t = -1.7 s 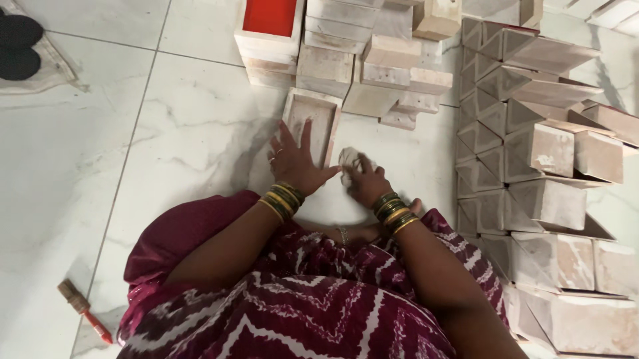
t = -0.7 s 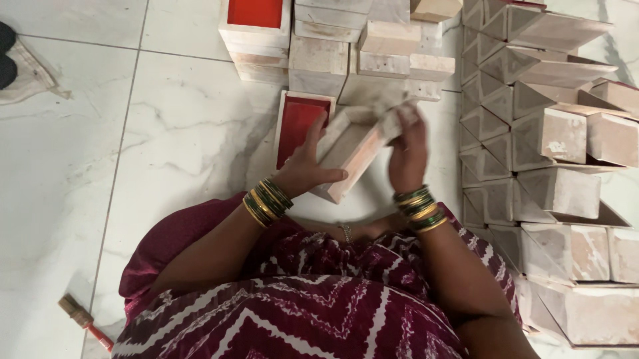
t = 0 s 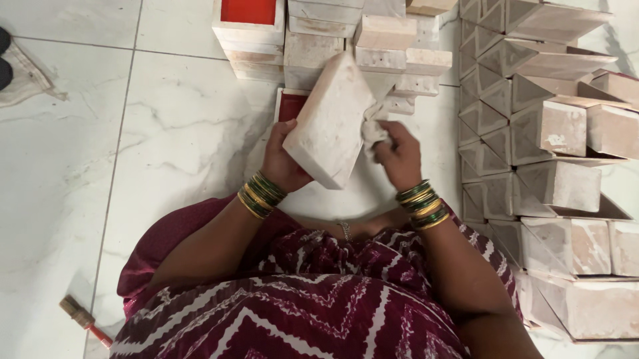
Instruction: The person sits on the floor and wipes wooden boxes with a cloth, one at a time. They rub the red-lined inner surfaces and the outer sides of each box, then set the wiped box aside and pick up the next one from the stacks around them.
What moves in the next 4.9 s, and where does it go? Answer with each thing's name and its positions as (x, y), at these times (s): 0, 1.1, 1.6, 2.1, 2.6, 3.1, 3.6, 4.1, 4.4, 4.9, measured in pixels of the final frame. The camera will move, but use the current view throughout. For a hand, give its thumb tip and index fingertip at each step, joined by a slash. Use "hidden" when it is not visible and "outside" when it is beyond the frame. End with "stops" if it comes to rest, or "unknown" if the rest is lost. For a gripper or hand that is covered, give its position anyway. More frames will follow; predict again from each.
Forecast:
plain shallow wooden box: (332, 121) (348, 122) (373, 131) (344, 124) (357, 142) (267, 54) outside outside outside outside
crumpled off-white cloth: (373, 130) hidden (412, 179) (407, 123) (367, 132) (367, 162) (354, 195) (350, 197) (352, 201) (351, 203)
left hand: (293, 122)/(331, 120) (305, 128)/(341, 124) (311, 125)/(331, 122) (323, 130)/(326, 122) (339, 141)/(339, 133) (206, 72)/(212, 54) outside outside (278, 36)/outside (278, 26)/outside
right hand: (380, 143)/(375, 125) (344, 174)/(364, 131) (449, 134)/(436, 111) (402, 131)/(421, 113) (374, 150)/(369, 130) (371, 158)/(365, 153) (352, 189)/(349, 186) (349, 194)/(346, 190) (350, 197)/(346, 194) (350, 202)/(345, 199)

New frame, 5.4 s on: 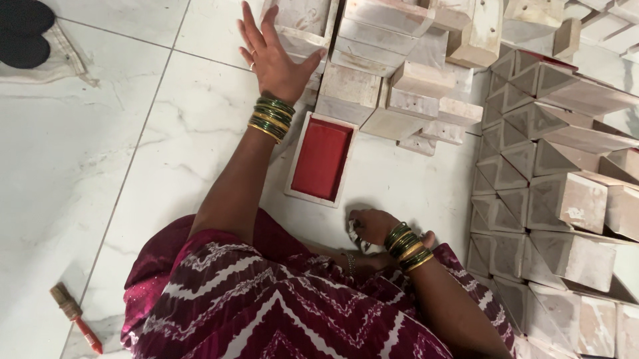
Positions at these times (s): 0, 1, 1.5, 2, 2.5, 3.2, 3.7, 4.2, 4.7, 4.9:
red-lined wooden box: (321, 159) (321, 153) (344, 166) (384, 193) (391, 187) (397, 195) (369, 178) stops
crumpled off-white cloth: (356, 231) (361, 211) (358, 204) (421, 188) (421, 234) (468, 189) (386, 188) (377, 185) (369, 198) (367, 195)
left hand: (319, 53)/(275, 10) (346, 197)/(335, 160) (355, 185)/(359, 179) (368, 197)/(375, 195) (339, 171)/(344, 171) (345, 173)/(358, 152) (360, 179)/(346, 144) (357, 170)/(348, 157) stops
right hand: (357, 232)/(350, 223) (365, 213)/(356, 190) (357, 198)/(356, 170) (430, 158)/(417, 150) (457, 161)/(427, 162) (497, 162)/(475, 158) (369, 194)/(383, 174) (360, 198)/(360, 177) (363, 201)/(361, 188) (360, 203)/(355, 187)

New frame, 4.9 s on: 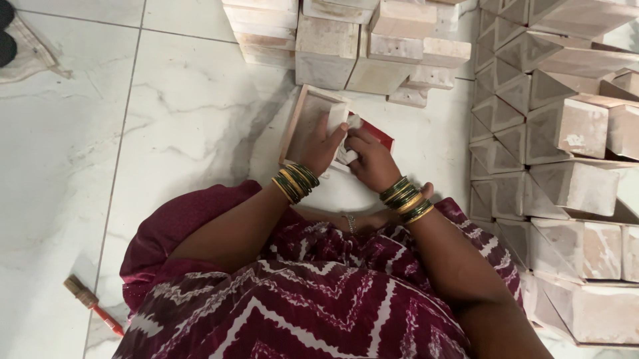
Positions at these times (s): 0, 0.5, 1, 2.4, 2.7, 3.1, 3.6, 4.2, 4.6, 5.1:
red-lined wooden box: (360, 141) (359, 138) (359, 140) (377, 120) (390, 120) (383, 148) (338, 146) outside outside outside
crumpled off-white cloth: (348, 140) (355, 143) (369, 160) (410, 145) stops
left hand: (345, 126)/(338, 117) (348, 130)/(341, 111) (346, 126)/(340, 110) (322, 95)/(313, 71) (347, 161)/(363, 103) (328, 190)/(346, 148) (308, 175)/(312, 155) outside outside outside
right hand: (354, 163)/(347, 147) (363, 149)/(362, 129) (372, 166)/(375, 161) (422, 108)/(411, 96) (428, 111)/(412, 106) (411, 121)/(395, 118) (382, 128)/(370, 129) (369, 184)/(371, 139) stops

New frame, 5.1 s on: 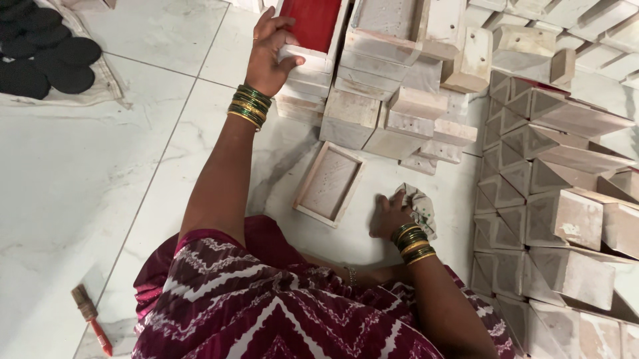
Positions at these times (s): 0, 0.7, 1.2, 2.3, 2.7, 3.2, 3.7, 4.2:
plain shallow wooden box: (329, 184) (329, 184) (329, 184) (329, 180) (330, 181) (328, 183) (326, 191) (371, 231)
crumpled off-white cloth: (418, 208) (418, 208) (418, 208) (390, 220) (382, 260) (395, 259) (382, 254) (356, 242)
left hand: (303, 62)/(296, 47) (309, 65)/(268, 24) (292, 85)/(254, 61) (326, 218)/(328, 200) (339, 249)/(342, 205) (334, 239)/(331, 201) (324, 235)/(321, 224) (347, 235)/(340, 229)
right hand: (371, 237)/(381, 195) (369, 235)/(380, 195) (369, 232)/(379, 195) (390, 221)/(395, 218) (387, 271)/(391, 263) (392, 270)/(406, 252) (382, 266)/(388, 253) (361, 264)/(365, 238)

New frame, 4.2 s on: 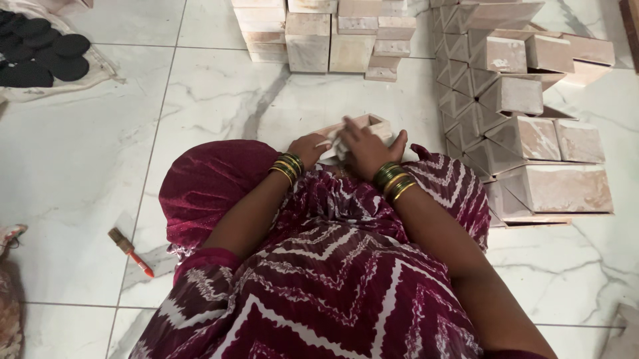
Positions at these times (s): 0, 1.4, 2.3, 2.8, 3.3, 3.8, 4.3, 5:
plain shallow wooden box: (351, 135) (342, 127) (351, 131) (337, 132) (333, 140) (336, 133) (345, 116) (336, 136)
crumpled off-white cloth: (340, 146) (381, 113) (390, 129) (359, 113) (341, 119) (374, 112) (397, 117) (364, 129)
left hand: (332, 143)/(326, 145) (321, 119)/(319, 116) (328, 145)/(323, 120) (331, 141)/(321, 119) (333, 150)/(324, 126) (325, 144)/(316, 128) (315, 130)/(309, 116) (334, 150)/(319, 118)
right hand: (348, 160)/(346, 138) (373, 113)/(385, 100) (390, 105)/(384, 103) (348, 141)/(358, 103) (348, 149)/(342, 114) (371, 139)/(360, 113) (395, 108)/(392, 105) (351, 148)/(357, 119)

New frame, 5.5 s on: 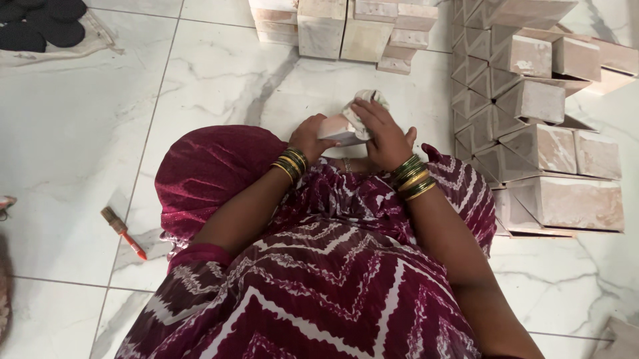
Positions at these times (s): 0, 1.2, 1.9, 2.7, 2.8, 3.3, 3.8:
plain shallow wooden box: (340, 131) (335, 104) (338, 108) (351, 137) (352, 133) (349, 113) (356, 129)
crumpled off-white cloth: (363, 110) (360, 91) (390, 117) (400, 109) (407, 110) (341, 127) (360, 122)
left hand: (339, 144)/(326, 124) (335, 124)/(328, 110) (328, 116)/(329, 115) (323, 126)/(328, 110) (326, 132)/(321, 105) (325, 134)/(318, 99) (333, 148)/(336, 110)
right hand: (374, 139)/(355, 106) (347, 135)/(339, 102) (391, 104)/(384, 107) (411, 104)/(401, 106) (426, 99)/(415, 98) (355, 139)/(355, 111) (366, 126)/(367, 101)

